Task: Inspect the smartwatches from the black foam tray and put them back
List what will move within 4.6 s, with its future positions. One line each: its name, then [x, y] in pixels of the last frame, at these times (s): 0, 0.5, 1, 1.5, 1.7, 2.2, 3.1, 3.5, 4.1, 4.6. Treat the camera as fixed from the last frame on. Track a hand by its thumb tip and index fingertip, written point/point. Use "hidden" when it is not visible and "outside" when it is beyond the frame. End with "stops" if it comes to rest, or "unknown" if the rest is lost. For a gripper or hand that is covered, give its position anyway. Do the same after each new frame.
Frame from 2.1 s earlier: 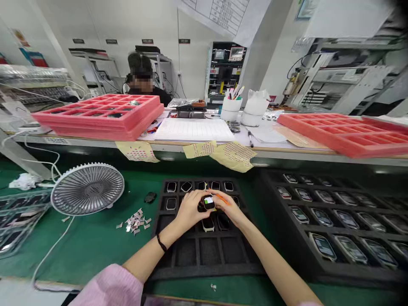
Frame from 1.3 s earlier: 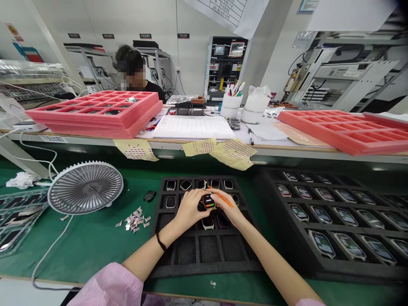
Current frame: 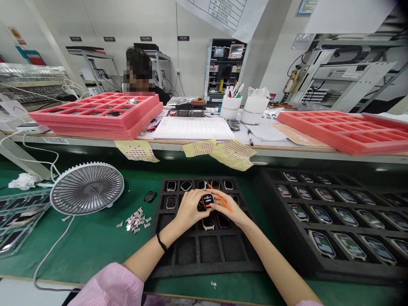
orange pry stick: [221, 198] [221, 198] [221, 198] [220, 197] [220, 197] [220, 198] [218, 198] [219, 197] [226, 203] [239, 195]
right hand: [211, 205]/[206, 191] [209, 201]/[206, 192] [211, 203]/[206, 191] [208, 196]/[206, 192] [209, 199]/[206, 192] [208, 204]/[205, 192] [206, 207]/[204, 190] [206, 199]/[206, 192] [217, 204]/[204, 200] [244, 187]/[224, 189]

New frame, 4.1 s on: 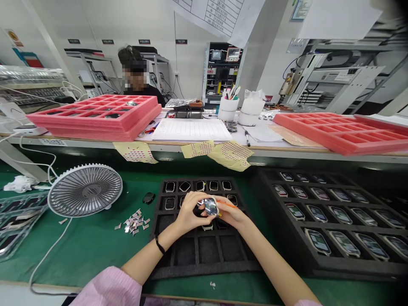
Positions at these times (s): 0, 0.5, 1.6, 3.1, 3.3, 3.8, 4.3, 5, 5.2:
orange pry stick: [224, 203] [237, 195] [242, 202] [202, 225] [192, 245] [176, 265] stops
smartwatch with glossy screen: [210, 207] [206, 202] [209, 205] [200, 202] stops
silver smartwatch: [170, 187] [170, 187] [170, 187] [171, 188] [168, 187] [183, 186] [191, 177] [200, 181] [209, 175]
silver smartwatch: [184, 186] [184, 186] [184, 186] [184, 186] [184, 186] [185, 187] [196, 177] [202, 182] [211, 176]
silver smartwatch: [200, 185] [200, 185] [200, 185] [200, 185] [200, 185] [200, 185] [200, 185] [203, 184] [213, 176]
left hand: [212, 213]/[212, 199] [209, 208]/[207, 194] [212, 211]/[210, 198] [168, 193]/[176, 181] [170, 192]/[174, 183] [180, 191]/[191, 184] [195, 186]/[198, 176] [203, 189]/[207, 179] [210, 183]/[216, 174]
right hand: [215, 204]/[202, 200] [241, 187]/[222, 189] [244, 188]/[231, 207] [196, 224]/[192, 225] [188, 242]/[180, 242] [177, 259]/[165, 255] [176, 260]/[166, 255] [176, 259]/[169, 255] [176, 259]/[169, 255]

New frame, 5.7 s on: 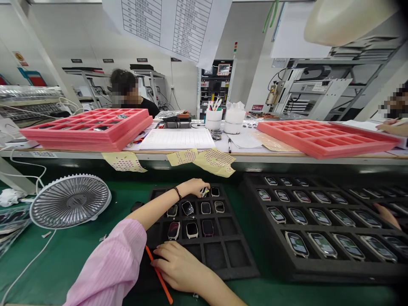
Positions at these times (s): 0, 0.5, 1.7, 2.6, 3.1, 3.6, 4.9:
silver smartwatch: [202, 191] [195, 185] [142, 239] [143, 235] [144, 234] [146, 232] [149, 232]
silver smartwatch: [204, 191] [198, 186] [147, 237] [148, 234] [147, 237] [148, 236] [152, 235]
silver smartwatch: [206, 190] [200, 187] [154, 236] [156, 234] [152, 239] [153, 240] [158, 237]
silver smartwatch: [207, 193] [202, 188] [159, 234] [162, 233] [156, 243] [156, 246] [162, 239]
left hand: [200, 196]/[210, 189] [199, 196]/[202, 181] [110, 231]/[117, 227] [131, 235]/[136, 232] [137, 235]/[140, 234] [138, 234]/[144, 232] [137, 233]/[137, 223]
right hand: [157, 270]/[151, 264] [175, 247]/[165, 242] [151, 225]/[149, 222] [155, 223]/[153, 215] [150, 234]/[155, 221] [150, 238]/[157, 222] [157, 230]/[163, 214]

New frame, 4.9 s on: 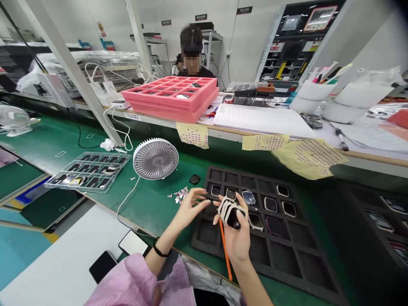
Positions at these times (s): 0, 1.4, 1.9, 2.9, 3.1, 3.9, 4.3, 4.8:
silver smartwatch: [224, 207] [224, 207] [232, 210] [226, 206] [225, 206] [233, 205] [229, 207] [233, 207]
left hand: [208, 203]/[206, 194] [217, 208]/[223, 200] [222, 217]/[232, 204] [190, 204]/[192, 206] [198, 201]/[202, 201] [226, 212]/[233, 203] [225, 206]/[230, 202] [223, 214]/[232, 209]

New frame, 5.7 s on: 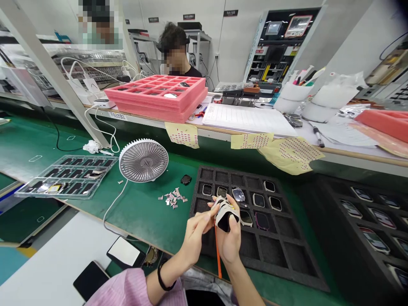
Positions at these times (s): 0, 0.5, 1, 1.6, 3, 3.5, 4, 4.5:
silver smartwatch: [221, 207] [214, 208] [214, 208] [211, 209] [213, 207] [217, 206] [217, 206] hidden
silver smartwatch: [227, 221] [223, 221] [226, 216] [227, 216] [221, 219] [223, 218] [227, 216] [223, 213]
left hand: [210, 212]/[219, 206] [205, 218]/[220, 212] [185, 204]/[189, 200] [182, 203]/[184, 204] [204, 209]/[208, 207] [212, 216]/[218, 205] [217, 226]/[222, 208] [211, 214]/[229, 204]
right hand: [230, 213]/[227, 197] [225, 214]/[220, 196] [228, 206]/[221, 195] [230, 205]/[217, 194] [223, 210]/[219, 196] [224, 209]/[223, 195] [228, 208]/[225, 194] [212, 208]/[227, 191]

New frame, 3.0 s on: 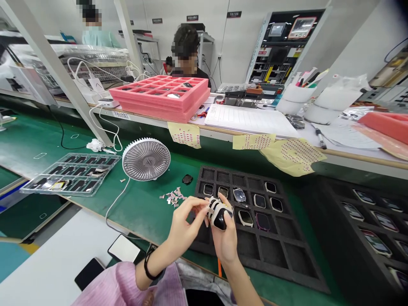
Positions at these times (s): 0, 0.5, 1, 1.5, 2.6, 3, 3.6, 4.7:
silver smartwatch: [214, 207] [217, 205] [218, 205] hidden [216, 196] [215, 199] [215, 201] [203, 190]
silver smartwatch: [216, 210] [219, 208] [221, 208] hidden [221, 196] [219, 199] [220, 200] [229, 191]
silver smartwatch: [219, 213] [221, 212] [224, 212] hidden [225, 195] [224, 199] [224, 199] [234, 191]
silver smartwatch: [222, 218] [223, 217] [228, 215] [223, 212] [230, 195] [229, 198] [229, 198] [240, 192]
left hand: [205, 208]/[209, 206] [213, 214]/[219, 204] [217, 225]/[222, 207] [212, 213]/[230, 204] [228, 206]/[229, 187] [228, 209]/[229, 190] [225, 207]/[230, 191] [206, 183]/[212, 176]
right hand: [224, 209]/[219, 195] [225, 208]/[224, 195] [229, 207]/[226, 194] [213, 208]/[227, 190] [222, 199]/[216, 193] [219, 202]/[216, 196] [217, 203]/[216, 197] [226, 192]/[224, 187]

